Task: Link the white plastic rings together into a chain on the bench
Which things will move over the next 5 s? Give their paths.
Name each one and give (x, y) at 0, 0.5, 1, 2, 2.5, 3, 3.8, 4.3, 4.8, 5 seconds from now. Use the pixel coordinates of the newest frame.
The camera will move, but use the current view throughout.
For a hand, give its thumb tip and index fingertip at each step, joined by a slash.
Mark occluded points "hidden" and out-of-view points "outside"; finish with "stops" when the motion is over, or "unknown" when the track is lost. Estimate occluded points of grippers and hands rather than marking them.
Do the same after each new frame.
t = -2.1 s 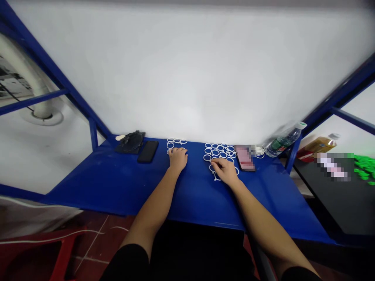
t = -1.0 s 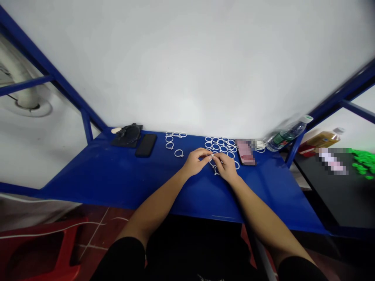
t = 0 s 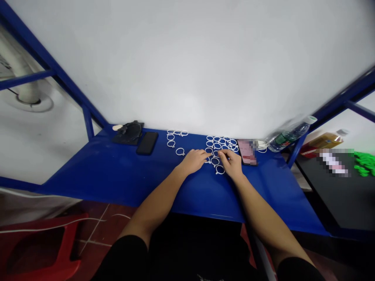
white plastic ring: (180, 151) (180, 151) (187, 151) (208, 161) (208, 165) stops
white plastic ring: (171, 144) (171, 144) (171, 144) (171, 144) (171, 144) (171, 142) (210, 155) (211, 156) (211, 153) (208, 146)
left hand: (206, 158)/(212, 156) (206, 158)/(206, 153) (191, 153)/(191, 150) (211, 161)/(211, 163) (200, 150)/(201, 148) (183, 147)/(179, 147) (211, 155)/(212, 157) (212, 156)/(210, 159) (211, 154)/(211, 155) (208, 152)/(209, 150)
right hand: (220, 151)/(218, 152) (218, 153)/(216, 155) (214, 156)/(212, 155) (220, 152)/(218, 152) (220, 152)/(217, 152) (217, 154)/(215, 154) (213, 158)/(209, 154) (213, 158)/(208, 155) (214, 156)/(208, 153) (212, 158)/(206, 149)

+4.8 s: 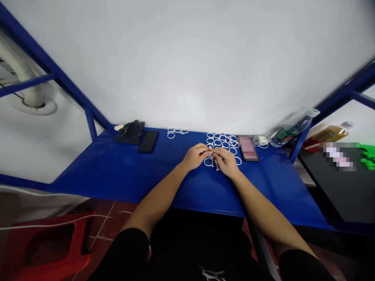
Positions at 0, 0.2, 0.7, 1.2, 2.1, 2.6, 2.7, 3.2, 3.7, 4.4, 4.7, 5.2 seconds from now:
white plastic ring: (210, 150) (207, 144) (203, 135) stops
white plastic ring: (171, 130) (171, 130) (171, 130) (173, 130) (176, 140) (177, 145) stops
white plastic ring: (178, 130) (178, 130) (178, 130) (179, 130) (188, 142) (194, 159) (194, 160) (191, 162) (190, 155) hidden hidden hidden
white plastic ring: (185, 131) (185, 131) (185, 131) (186, 132) (192, 137) (200, 148) (200, 150) (196, 148) (198, 152) (194, 149) (196, 147) (198, 143)
left hand: (210, 152)/(211, 152) (208, 150)/(209, 147) (203, 140)/(204, 138) (188, 132)/(186, 128) (197, 142)/(195, 144) (202, 149)/(199, 156) (202, 149)/(198, 157) (203, 149)/(198, 155) (203, 152)/(203, 152) (196, 151)/(197, 149) (199, 157)/(196, 154) (202, 155)/(203, 146)
right hand: (214, 154)/(208, 150) (212, 155)/(206, 147) (209, 159)/(204, 154) (209, 160)/(204, 158) (206, 152)/(202, 147) (202, 155)/(201, 149) (202, 155)/(200, 148) (202, 155)/(199, 151) (205, 153)/(203, 152) (204, 152)/(203, 151) (202, 155)/(201, 155) (201, 155)/(200, 155)

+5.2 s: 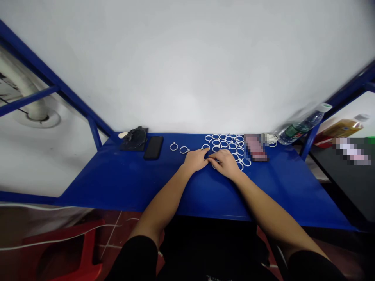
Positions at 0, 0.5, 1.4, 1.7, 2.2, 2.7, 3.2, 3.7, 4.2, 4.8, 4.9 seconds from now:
white plastic ring: (173, 147) (173, 147) (173, 147) (173, 147) (173, 147) (173, 147) (173, 147) (173, 147) (173, 147) (178, 147) (182, 146)
left hand: (210, 158)/(209, 148) (209, 154)/(207, 152) (209, 153)/(212, 149) (204, 148)/(207, 145) (214, 158)/(215, 153) (208, 156)/(211, 152) (205, 158)/(205, 149) (204, 158)/(207, 157) (204, 153)/(205, 150) (187, 149)/(187, 145) (188, 148)/(189, 143)
right hand: (210, 159)/(208, 159) (211, 159)/(207, 158) (211, 157)/(209, 150) (212, 156)/(209, 155) (215, 155)/(213, 155) (216, 154)/(214, 154) (216, 155)/(213, 155) stops

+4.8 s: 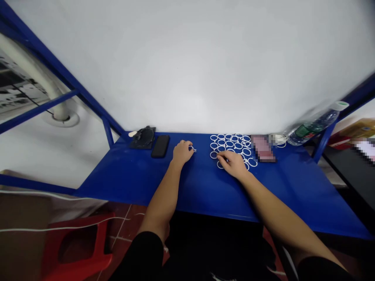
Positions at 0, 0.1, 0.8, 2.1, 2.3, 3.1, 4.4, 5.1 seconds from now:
white plastic ring: (183, 145) (187, 145) (209, 149) (214, 152) (214, 150) (214, 154) hidden hidden
white plastic ring: (192, 148) (194, 148) (210, 154) (214, 155) (213, 154) (207, 166) stops
left hand: (192, 148)/(192, 144) (193, 147)/(194, 142) (210, 152)/(211, 147) (205, 149)/(207, 149) (206, 148)/(206, 149) (204, 148)/(207, 147) (194, 176)/(186, 160) (188, 170)/(184, 165)
right hand: (219, 156)/(216, 156) (218, 156)/(216, 155) (212, 163)/(211, 152) (220, 153)/(216, 148) (219, 154)/(215, 149) (211, 167)/(212, 167) (252, 184)/(257, 162) (260, 180)/(259, 178)

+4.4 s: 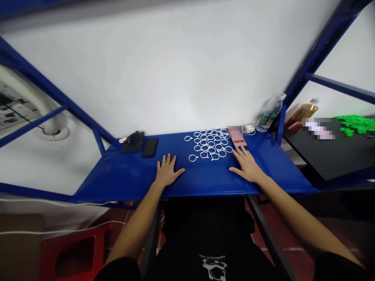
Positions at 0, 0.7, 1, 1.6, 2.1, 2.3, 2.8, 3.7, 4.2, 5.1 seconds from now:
left hand: (182, 169)/(174, 156) (176, 164)/(173, 160) (175, 163)/(171, 159) (168, 158)/(161, 152) (154, 152)/(141, 149) (148, 151)/(135, 148) (163, 144)/(153, 135) (198, 157)/(195, 141) (198, 148)/(194, 140) (195, 148)/(193, 142)
right hand: (230, 167)/(232, 148) (235, 162)/(235, 162) (238, 159)/(237, 159) (258, 148)/(256, 147) (275, 143)/(277, 140) (278, 141)/(286, 137) (260, 127)/(270, 126) (212, 160)/(209, 143) (204, 157)/(204, 141) (206, 149)/(205, 149)

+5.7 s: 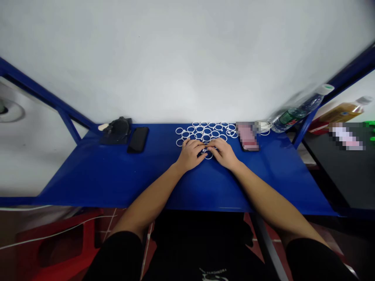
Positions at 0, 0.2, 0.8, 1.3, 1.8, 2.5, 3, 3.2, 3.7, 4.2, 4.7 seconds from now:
white plastic ring: hidden hidden (218, 152) (216, 150) (222, 142) (202, 154) (204, 158) (205, 159) (208, 166) stops
white plastic ring: hidden hidden hidden hidden hidden (216, 141) (216, 141) (216, 141) (216, 142) (205, 153) (208, 153)
left hand: (207, 152)/(208, 146) (208, 156)/(208, 148) (200, 151)/(197, 149) (182, 142)/(185, 131) (209, 158)/(209, 147) (204, 150)/(207, 149) (206, 155)/(203, 159) (207, 156)/(203, 160) (210, 164)/(211, 160) (204, 148)/(203, 153) (208, 153)/(203, 157)
right hand: (208, 147)/(204, 146) (210, 148)/(206, 144) (217, 149)/(216, 144) (216, 148)/(213, 149) (221, 144)/(218, 142) (206, 150)/(206, 149) (209, 155)/(208, 156) (210, 155)/(208, 158) (218, 145)/(212, 141) (207, 153)/(206, 149) (212, 154)/(208, 152)

